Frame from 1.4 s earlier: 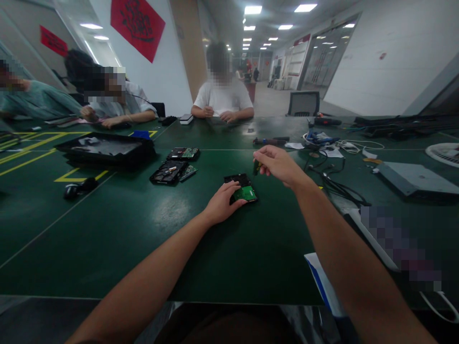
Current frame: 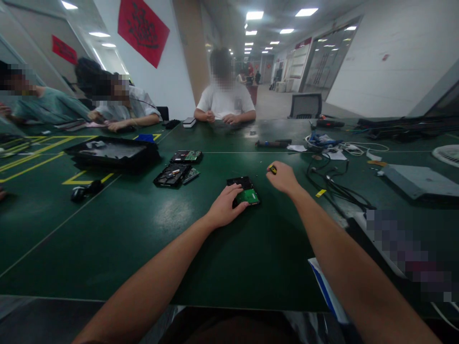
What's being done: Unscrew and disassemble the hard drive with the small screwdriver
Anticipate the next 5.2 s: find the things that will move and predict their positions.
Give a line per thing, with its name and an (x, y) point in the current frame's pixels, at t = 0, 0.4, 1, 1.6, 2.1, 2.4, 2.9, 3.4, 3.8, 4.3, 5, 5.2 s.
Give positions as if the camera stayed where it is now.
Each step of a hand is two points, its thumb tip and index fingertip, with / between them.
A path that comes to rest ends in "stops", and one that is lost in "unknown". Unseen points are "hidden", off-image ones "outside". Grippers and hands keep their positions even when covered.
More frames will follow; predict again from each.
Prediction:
black hard drive with green circuit board: (243, 191) (243, 191) (244, 191) (245, 190) (246, 190) (245, 189) (245, 187) (246, 183) (250, 184) (249, 189) stops
small yellow and black screwdriver: (277, 174) hidden hidden (281, 192) (281, 192) (280, 192) (281, 191) (282, 191) (281, 191) (280, 190) (274, 197) (272, 198)
left hand: (248, 203)/(245, 189) (248, 203)/(245, 190) (244, 197)/(245, 187) (239, 192)/(241, 186) (234, 188)/(235, 184) (233, 189)/(235, 184) (231, 189)/(235, 185) (230, 188)/(234, 184) (233, 190)/(237, 184) (247, 211)/(242, 185) (249, 205)/(245, 187) (248, 207)/(245, 187)
right hand: (269, 172)/(268, 168) (259, 178)/(257, 172) (264, 184)/(264, 183) (266, 186)/(266, 185) (266, 185)/(267, 185) (266, 186)/(266, 184) (266, 186)/(266, 185) (266, 186)/(266, 186) (266, 185)/(266, 185) (267, 185)/(265, 186) (262, 197)/(260, 198) (261, 199)/(260, 199)

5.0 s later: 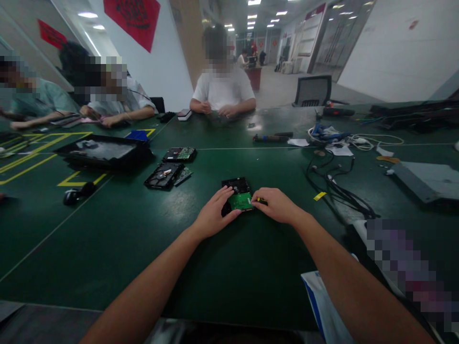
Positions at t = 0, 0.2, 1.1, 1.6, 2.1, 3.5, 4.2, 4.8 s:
black hard drive with green circuit board: (237, 196) (237, 197) (239, 197) (240, 203) (246, 201) (256, 209) (256, 211) (258, 206)
small yellow and black screwdriver: (267, 203) (265, 204) (277, 183) (279, 177) (283, 172) (271, 170) (228, 217) (233, 216)
left hand: (239, 212)/(237, 191) (239, 214)/(236, 192) (240, 213)/(235, 188) (235, 219)/(233, 184) (239, 220)/(239, 182) (258, 177)/(271, 160) (251, 231)/(237, 214) (256, 225)/(240, 212)
right hand: (254, 203)/(252, 204) (253, 204)/(252, 204) (273, 182)/(269, 170) (275, 177)/(278, 159) (279, 177)/(287, 154) (266, 177)/(271, 168) (263, 189)/(261, 190) (258, 184)/(255, 182)

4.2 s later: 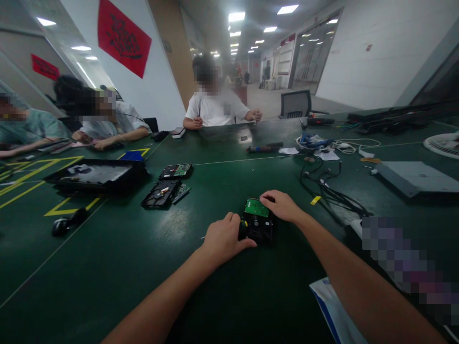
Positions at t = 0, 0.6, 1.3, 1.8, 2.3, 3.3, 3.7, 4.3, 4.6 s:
small yellow and black screwdriver: (229, 229) (235, 229) (232, 229) (227, 210) (224, 165) (226, 168) (230, 172) (235, 179) (234, 178)
left hand: (255, 241)/(239, 226) (259, 235)/(241, 224) (252, 229)/(241, 227) (238, 210)/(231, 209) (237, 164)/(235, 160) (239, 171)/(237, 164) (242, 175)/(239, 166) (246, 180)/(243, 174) (245, 180)/(241, 173)
right hand: (261, 198)/(259, 199) (255, 193)/(253, 191) (255, 207)/(253, 193) (253, 207)/(252, 193) (254, 195)/(254, 191) (258, 185)/(256, 184) (249, 198)/(250, 193) (247, 202)/(249, 196) (246, 202)/(248, 195)

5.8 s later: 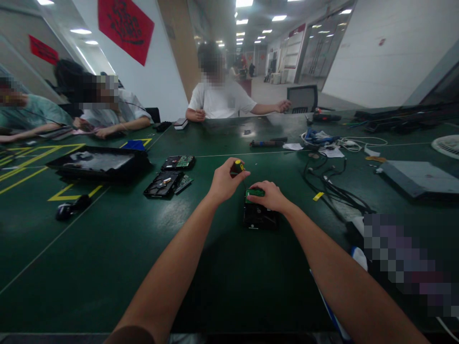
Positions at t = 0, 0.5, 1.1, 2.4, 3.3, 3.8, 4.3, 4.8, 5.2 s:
left hand: (248, 173)/(244, 166) (248, 173)/(245, 165) (249, 173)/(246, 165) (249, 173)/(246, 165) (247, 173)/(245, 158) (247, 165)/(248, 163) (238, 159)/(243, 160) (252, 161)/(253, 160) (245, 160)/(248, 163)

